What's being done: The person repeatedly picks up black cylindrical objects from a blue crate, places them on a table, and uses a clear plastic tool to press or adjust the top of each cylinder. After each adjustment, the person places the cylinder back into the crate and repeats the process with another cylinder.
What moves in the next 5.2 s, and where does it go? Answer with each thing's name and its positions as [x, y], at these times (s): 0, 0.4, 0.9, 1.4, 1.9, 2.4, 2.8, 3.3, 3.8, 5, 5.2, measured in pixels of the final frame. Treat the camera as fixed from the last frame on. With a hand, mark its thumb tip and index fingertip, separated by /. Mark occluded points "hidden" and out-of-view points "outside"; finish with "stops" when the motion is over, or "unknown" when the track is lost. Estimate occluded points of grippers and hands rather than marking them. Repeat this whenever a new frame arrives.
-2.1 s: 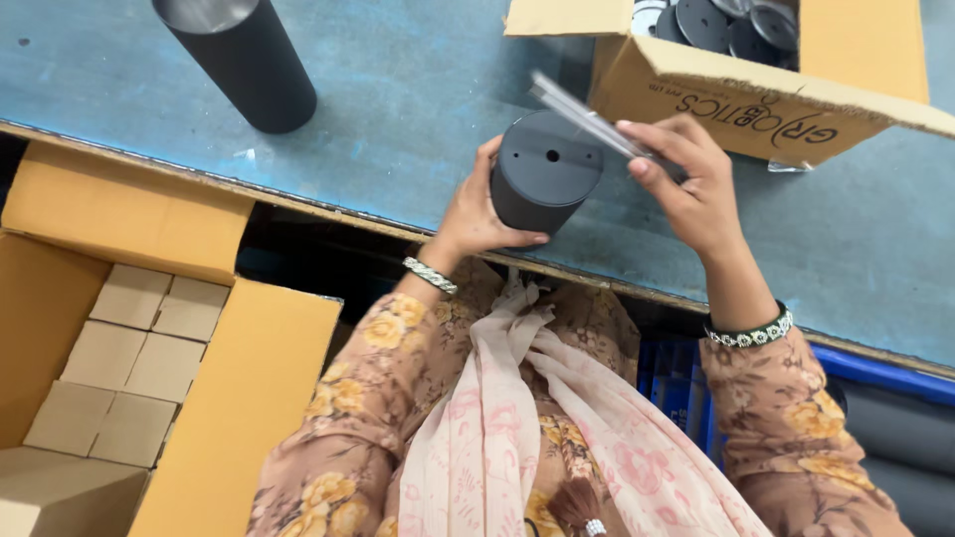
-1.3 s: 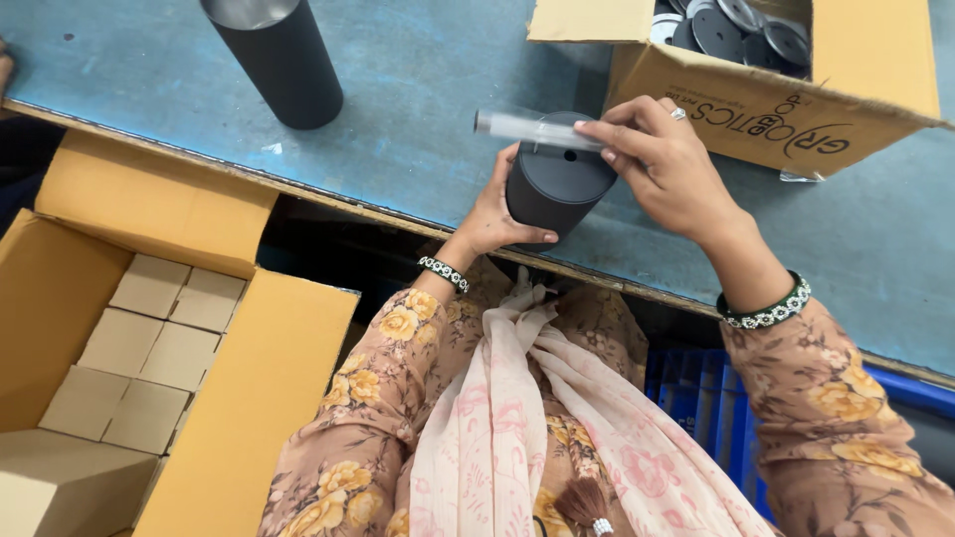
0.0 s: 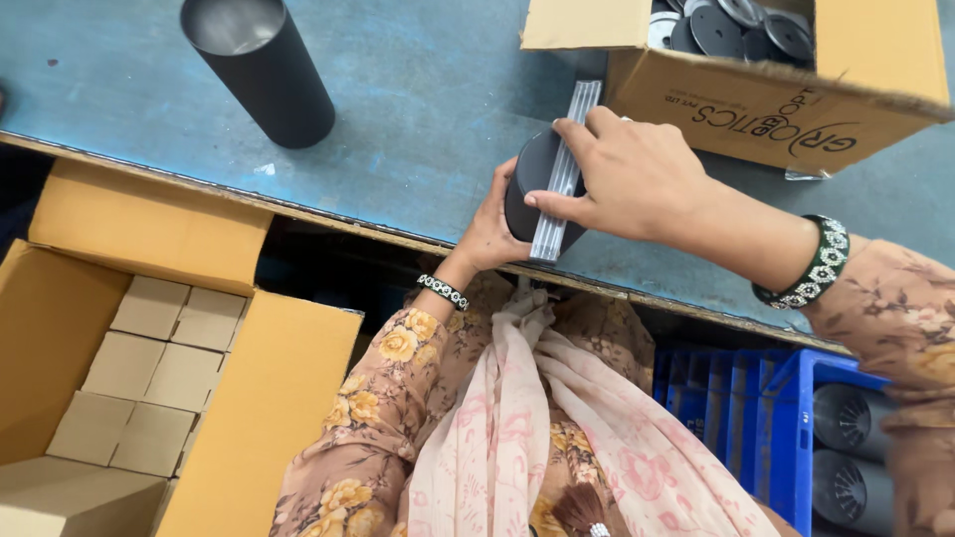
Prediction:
black cylinder: [534, 191] [549, 203] [553, 193] [575, 194] stops
clear plastic bar tool: [566, 172] [558, 156] [595, 164] [595, 164] [595, 164] [595, 164] [595, 164] [595, 164] [599, 164] [588, 155] [584, 150]
black round lid with holes: [555, 170] [562, 173] [572, 164] [594, 172] stops
left hand: [550, 249]/[527, 155] [553, 246]/[525, 156] [552, 250]/[507, 153] [520, 316]/[518, 315] [541, 255]/[536, 254] [542, 251]/[538, 250] [535, 267]/[531, 266] [520, 313]/[513, 313] [598, 253]/[526, 143] [597, 241]/[534, 159] [597, 242]/[535, 159]
right hand: [536, 201]/[568, 118] [600, 190]/[543, 126] [623, 139]/[606, 130] [642, 250]/[657, 230] [651, 242]/[662, 223] [655, 249]/[664, 229] [650, 225]/[659, 212] [664, 206]/[668, 205] [571, 171]/[603, 135] [602, 162]/[603, 116] [594, 182]/[591, 136]

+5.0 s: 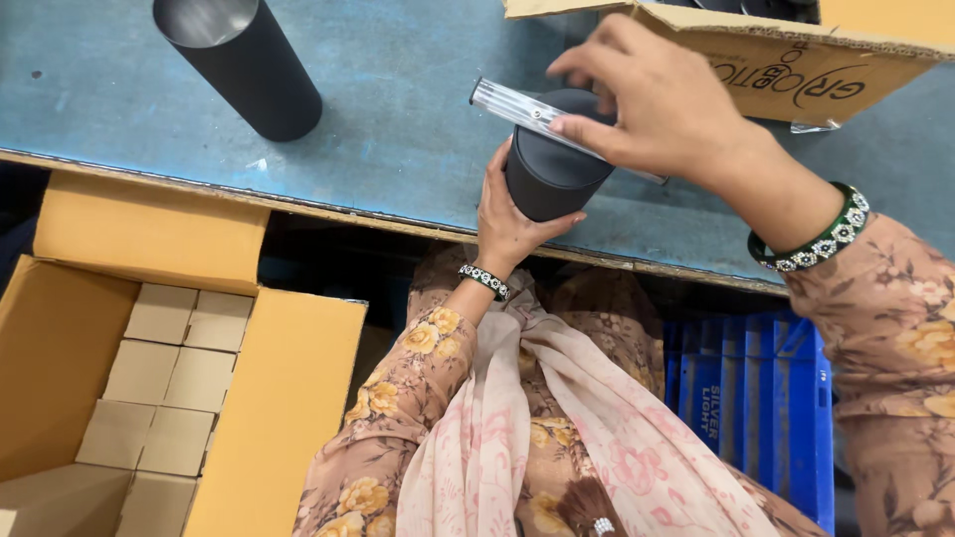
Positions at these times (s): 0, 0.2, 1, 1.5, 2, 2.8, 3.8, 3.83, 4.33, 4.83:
black cylinder: [555, 167] [551, 169] [549, 181] [505, 160] [524, 172] [536, 182] [597, 209] [615, 236] [933, 425] outside
clear plastic bar tool: [560, 127] [556, 122] [681, 179] [693, 179] stops
black round lid with holes: [566, 140] [561, 142] [560, 153] [576, 140] [724, 184] outside hidden hidden hidden hidden
left hand: [580, 217]/[507, 137] [580, 217]/[508, 138] [575, 229]/[505, 156] [539, 217]/[454, 158] [558, 219]/[483, 159] [562, 233]/[496, 162] [591, 259]/[578, 163] [591, 274]/[603, 185] [664, 259]/[684, 184] [597, 189]/[590, 160]
right hand: [569, 131]/[567, 83] [563, 153]/[556, 105] [682, 172]/[697, 141] [556, 134]/[594, 63] [700, 177]/[716, 148] outside [719, 231]/[644, 230] [720, 246]/[642, 244] outside/[954, 461] outside

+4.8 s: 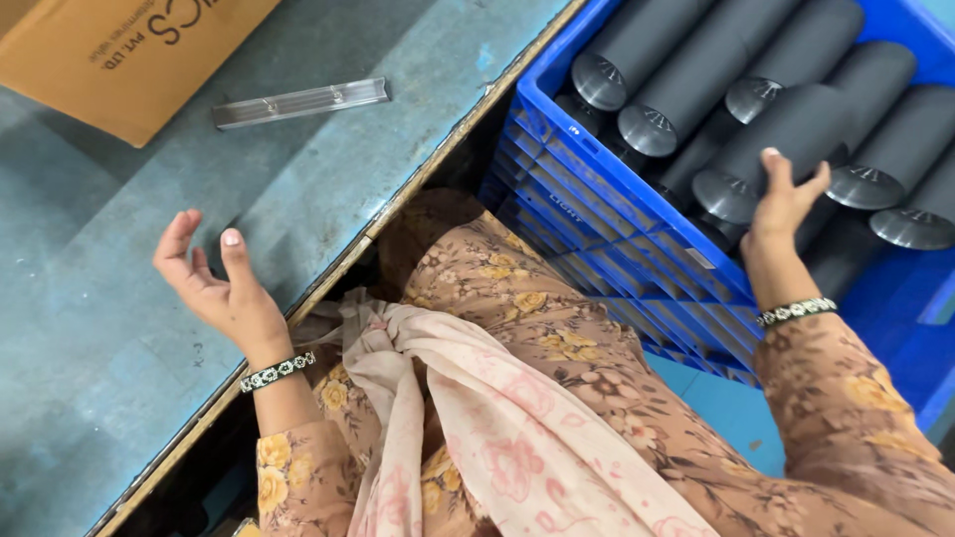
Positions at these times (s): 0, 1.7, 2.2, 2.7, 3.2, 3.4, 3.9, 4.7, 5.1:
black cylinder: hidden outside [43, 288] [242, 224] [238, 216] [243, 216] [246, 212] [260, 208] [255, 210]
clear plastic bar tool: [300, 103] [300, 103] [300, 103] [300, 103] [300, 103] [301, 112] [299, 69] [137, 220] [123, 258]
black round lid with holes: hidden hidden [53, 219] [183, 215] [186, 212] [189, 212] [193, 210] [207, 202] [197, 204]
left hand: [233, 233]/[190, 221] outside outside [236, 357]/[80, 339] [297, 291]/[146, 270] [308, 277]/[152, 285] [317, 290]/[154, 265] [314, 285]/[167, 268] [311, 286]/[163, 269]
right hand: [773, 152]/[821, 156] [309, 179]/[297, 150] [261, 312]/[222, 195] [250, 297]/[211, 197] [287, 128]/[260, 63] [327, 116]/[305, 86] [341, 90]/[328, 79] [152, 191]/[140, 194] [143, 242]/[89, 206]

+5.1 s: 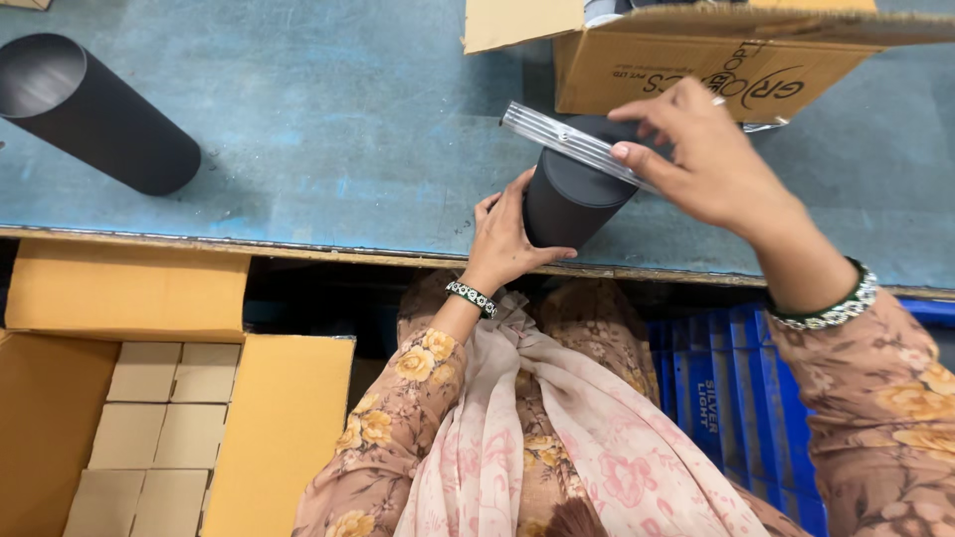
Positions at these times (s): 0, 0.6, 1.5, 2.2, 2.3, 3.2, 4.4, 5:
black cylinder: [579, 191] [576, 188] [562, 195] [561, 187] [561, 187] [563, 189] [519, 172] [532, 181]
clear plastic bar tool: [591, 152] [589, 149] [592, 162] [585, 164] [587, 162] [557, 162] [540, 145] [535, 153]
black round lid with holes: [592, 161] [588, 164] [581, 169] [576, 163] [576, 163] [579, 163] [531, 146] [538, 152]
left hand: [573, 258]/[532, 169] [603, 249]/[534, 154] [591, 245]/[536, 158] [581, 243]/[527, 156] [580, 243]/[527, 156] [583, 242]/[525, 155] [561, 216]/[481, 153] [565, 221]/[487, 155]
right hand: [620, 157]/[615, 120] [599, 179]/[576, 134] [622, 186]/[584, 191] [575, 178]/[582, 117] [579, 177]/[584, 124] [599, 176]/[561, 153] [521, 169]/[540, 89] [563, 159]/[526, 159]

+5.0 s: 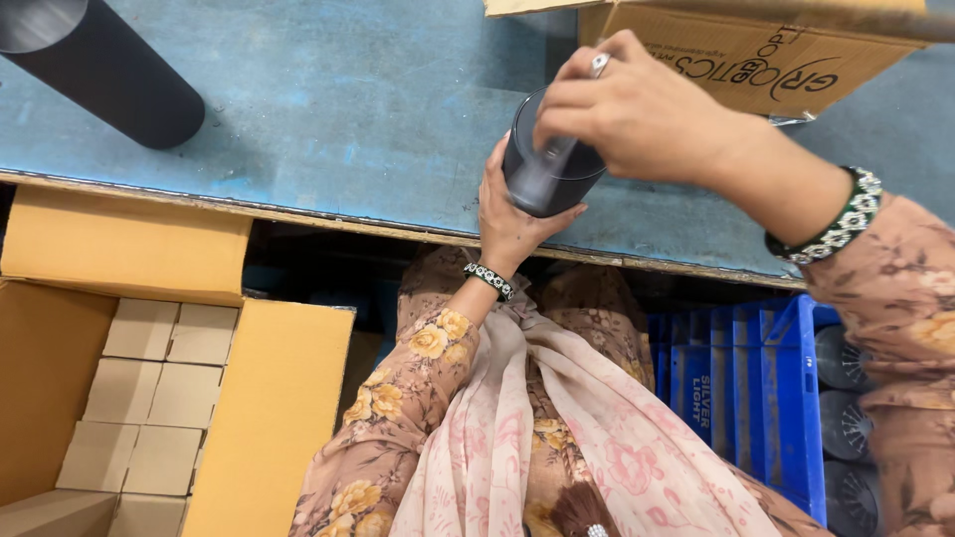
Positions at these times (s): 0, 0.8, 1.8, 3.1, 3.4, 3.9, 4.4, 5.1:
black cylinder: [552, 164] [544, 158] [562, 160] [548, 173] [552, 165] [556, 166] [565, 163] [609, 265]
clear plastic bar tool: [561, 134] [571, 123] [652, 194] [621, 207] stops
black round lid with holes: [561, 134] [560, 131] [573, 136] [573, 117] outside [671, 20] outside hidden
left hand: [583, 208]/[508, 135] [577, 207]/[506, 132] [580, 213]/[508, 138] [579, 216]/[507, 144] [575, 219]/[505, 142] [576, 217]/[507, 143] [585, 219]/[515, 139] [587, 271]/[625, 236]
right hand: [588, 142]/[550, 140] [552, 150]/[566, 71] [673, 161]/[669, 162] [589, 114]/[590, 17] outside [702, 32]/[702, 20] [666, 20]/outside [684, 260]/[608, 265]

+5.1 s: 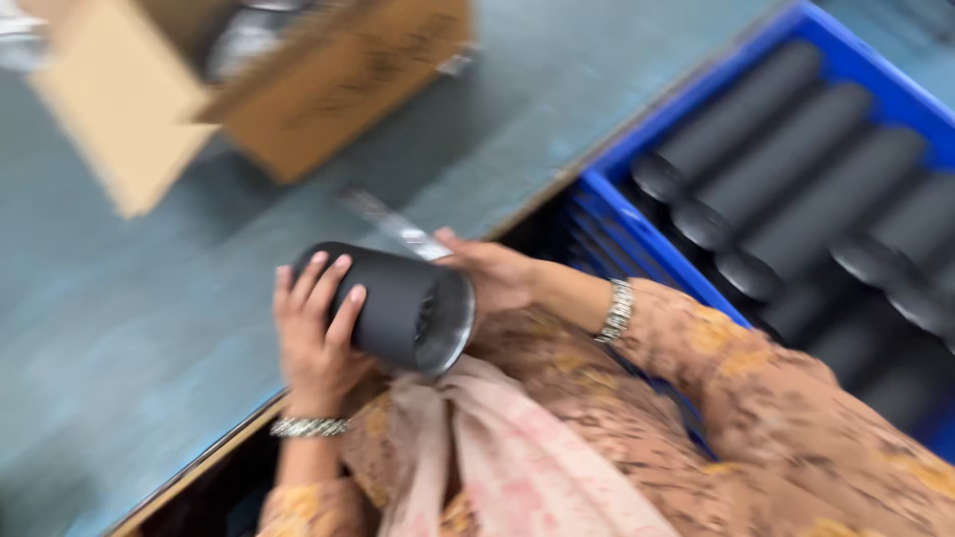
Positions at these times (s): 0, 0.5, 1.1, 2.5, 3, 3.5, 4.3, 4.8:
black cylinder: [385, 307] [720, 192] [851, 302] hidden hidden hidden hidden hidden
black cylinder: outside outside outside outside outside outside [230, 387] [204, 342]
left hand: [386, 318]/[358, 289] [414, 251]/[326, 210] [394, 244]/[339, 223] [127, 385]/[46, 392] outside outside [202, 410]/[218, 317] [327, 361]/[220, 323]
right hand: [452, 233]/[417, 282] [764, 220]/[743, 205] [838, 303]/[893, 314] [546, 246]/[572, 196] [393, 279]/[394, 237] [372, 284]/[370, 235] [341, 381]/[322, 305] [272, 348]/[257, 238]

